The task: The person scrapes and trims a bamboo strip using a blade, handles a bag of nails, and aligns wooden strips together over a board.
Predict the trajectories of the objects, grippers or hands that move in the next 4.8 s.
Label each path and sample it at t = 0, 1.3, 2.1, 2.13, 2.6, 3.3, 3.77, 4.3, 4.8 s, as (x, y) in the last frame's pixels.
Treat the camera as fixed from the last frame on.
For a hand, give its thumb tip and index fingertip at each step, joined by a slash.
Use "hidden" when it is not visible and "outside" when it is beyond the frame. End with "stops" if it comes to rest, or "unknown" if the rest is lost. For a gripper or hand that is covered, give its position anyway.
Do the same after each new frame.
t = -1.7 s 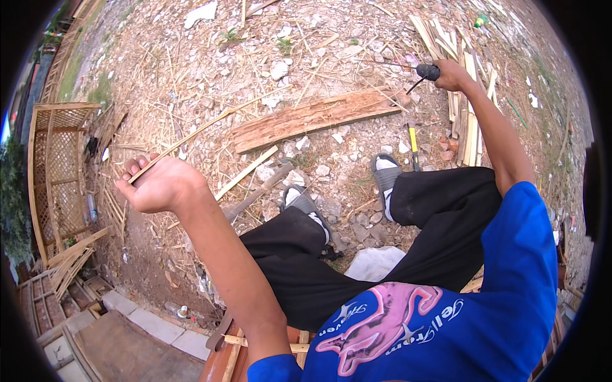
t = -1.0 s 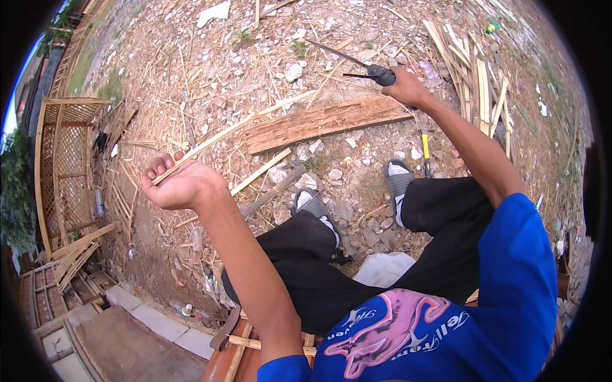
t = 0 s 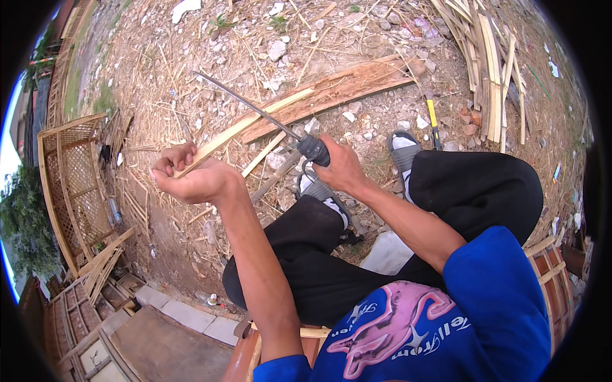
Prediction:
long pale bamboo strip: (256, 117) (256, 117) (259, 113) (260, 112) (259, 109) (262, 108) (260, 109) (224, 108) (196, 101)
machete with black handle: (277, 123) (300, 116) (322, 115) (323, 115) (308, 122) (339, 116) (339, 122) (371, 96) (357, 162)
left hand: (148, 173)/(174, 166) (151, 164)/(172, 163) (153, 162)/(172, 162) (153, 161)/(173, 160) (152, 159)/(172, 157) (152, 160)/(174, 159) (153, 162)/(175, 161) (110, 251)/(129, 250) (120, 231)/(133, 236)
right hand: (318, 163)/(321, 143) (337, 153)/(340, 138) (351, 154)/(357, 139) (351, 155)/(356, 140) (344, 155)/(347, 140) (360, 154)/(365, 141) (363, 160)/(367, 147) (379, 141)/(392, 128) outside

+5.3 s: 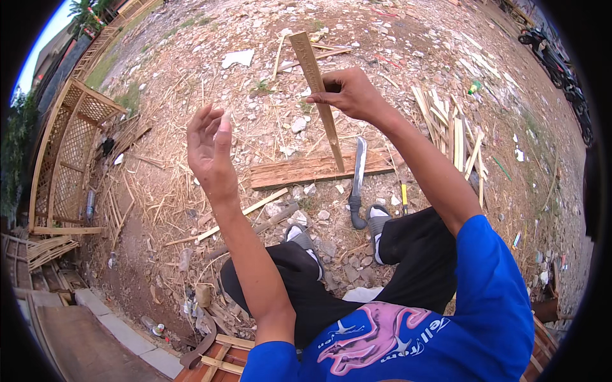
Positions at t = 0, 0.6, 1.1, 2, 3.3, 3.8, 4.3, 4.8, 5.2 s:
long pale bamboo strip: (325, 113) (281, 146) (279, 149) (280, 155) (281, 154) (278, 156) (282, 160) (296, 156) (297, 157)
machete with black handle: (358, 183) (358, 183) (356, 178) (324, 142) (307, 168) (326, 178) (307, 178) (314, 169) (305, 165)
left hand: (222, 124)/(205, 108) (249, 116)/(245, 118) (246, 129)/(242, 125) (233, 134)/(237, 122) (226, 137)/(231, 129) (217, 140)/(222, 134) (206, 148)/(220, 150) (237, 141)/(250, 150) (244, 144)/(256, 154)
right hand: (309, 100)/(316, 97) (335, 153)/(340, 154) (348, 221)/(363, 209) (337, 200)/(332, 189) (326, 216)/(326, 212) (340, 218)/(341, 215) (307, 218)/(303, 206) (316, 213)/(316, 204) (315, 209)/(314, 201)

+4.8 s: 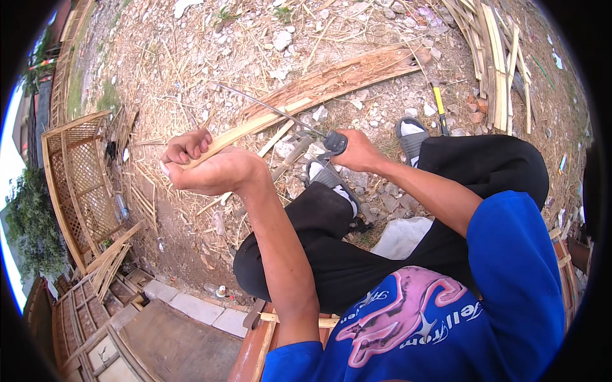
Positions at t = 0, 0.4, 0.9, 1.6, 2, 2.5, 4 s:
long pale bamboo strip: (254, 126) (254, 128) (256, 126) (257, 126) (265, 124) (268, 121) (273, 118)
machete with black handle: (296, 120) (277, 125) (272, 125) (265, 128) (293, 115) (331, 118) (295, 112)
left hand: (157, 164)/(185, 156) (166, 165)/(195, 156) (156, 157)/(195, 155) (157, 157)/(201, 150) (160, 151)/(206, 148) (165, 155)/(206, 154) (178, 144)/(209, 150)
right hand: (325, 160)/(323, 145) (321, 159)/(318, 146) (313, 164)/(318, 155) (311, 166)/(313, 152) (325, 158)/(328, 151) (355, 149)/(361, 144) (333, 147)/(335, 138)

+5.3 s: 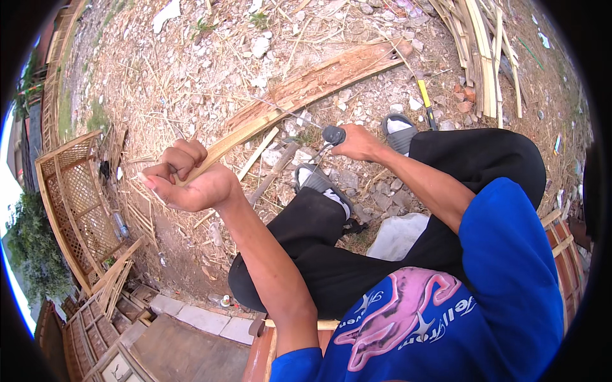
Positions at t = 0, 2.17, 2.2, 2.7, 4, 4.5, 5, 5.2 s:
long pale bamboo strip: (243, 134) (232, 137) stops
machete with black handle: (305, 120) (248, 136) (237, 143) (232, 157) (254, 132) (251, 133) (246, 142) (286, 116)
left hand: (139, 177)/(174, 178) (133, 192)/(174, 175) (132, 193)/(174, 176) (130, 202)/(167, 185) (134, 196)/(178, 181) (134, 190)/(174, 175) (131, 202)/(167, 181) (135, 198)/(176, 177)
right hand: (336, 152)/(338, 143) (295, 170)/(293, 155) (291, 173)/(289, 157) (291, 180)/(286, 163) (305, 161)/(303, 148) (300, 163)/(298, 150) (299, 172)/(293, 155) (324, 153)/(323, 140)

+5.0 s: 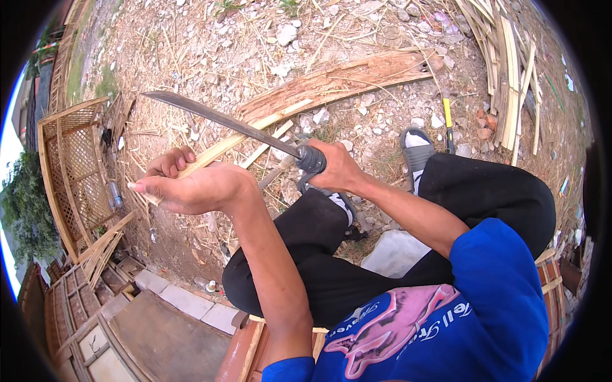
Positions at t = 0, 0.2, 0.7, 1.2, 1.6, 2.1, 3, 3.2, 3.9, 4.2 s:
long pale bamboo strip: (245, 135) (247, 133) (246, 133) (244, 135) (246, 133) (259, 125) (264, 123) (266, 121) (273, 119) (269, 117)
machete with black handle: (258, 135) (303, 113) (253, 131) (259, 132) (303, 118) (326, 121) (292, 119) (263, 121) (271, 119) (324, 115)
left hand: (128, 193)/(169, 171) (133, 190)/(180, 169) (134, 186)/(183, 162) (129, 193)/(175, 169) (131, 189)/(177, 168) (142, 182)/(195, 162) (130, 183)/(178, 173) (132, 187)/(176, 176) (138, 189)/(185, 174) (140, 184)/(183, 168)
right hand: (309, 174)/(306, 155) (336, 157)/(337, 143) (307, 170)/(306, 153) (309, 169)/(306, 151) (332, 159)/(333, 146) (349, 161)/(351, 150) (324, 162)/(324, 146) (299, 161)/(303, 144) (311, 155)/(311, 140) (345, 152)/(347, 143)

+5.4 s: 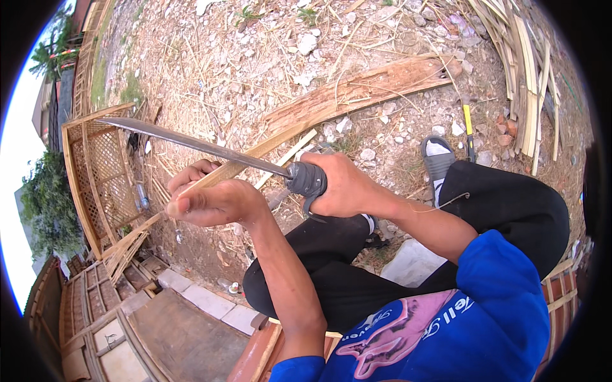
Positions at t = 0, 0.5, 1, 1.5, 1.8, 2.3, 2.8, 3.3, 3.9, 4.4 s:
long pale bamboo strip: (260, 150) (254, 152) (259, 155) (261, 150) (249, 144) (248, 142) (256, 141) (259, 140) (268, 138) (274, 126)
machete with black handle: (244, 159) (263, 146) (300, 124) (326, 121) (302, 110) (410, 141) (403, 170) (407, 168) (414, 162) (415, 170)
left hand: (175, 209)/(193, 188) (172, 206)/(190, 188) (190, 204)/(205, 182) (191, 201)/(205, 181) (175, 175)/(188, 166) (180, 145)/(187, 147) (185, 149)/(190, 145) (188, 150)/(190, 143) (191, 152)/(200, 142) (258, 117)/(257, 117)
right hand: (305, 200)/(307, 180) (320, 185)/(319, 169) (329, 168)/(329, 154) (342, 159)/(344, 149) (340, 149)/(341, 134) (472, 198)/(469, 158) (461, 226)/(459, 196) (462, 228)/(459, 199) stops

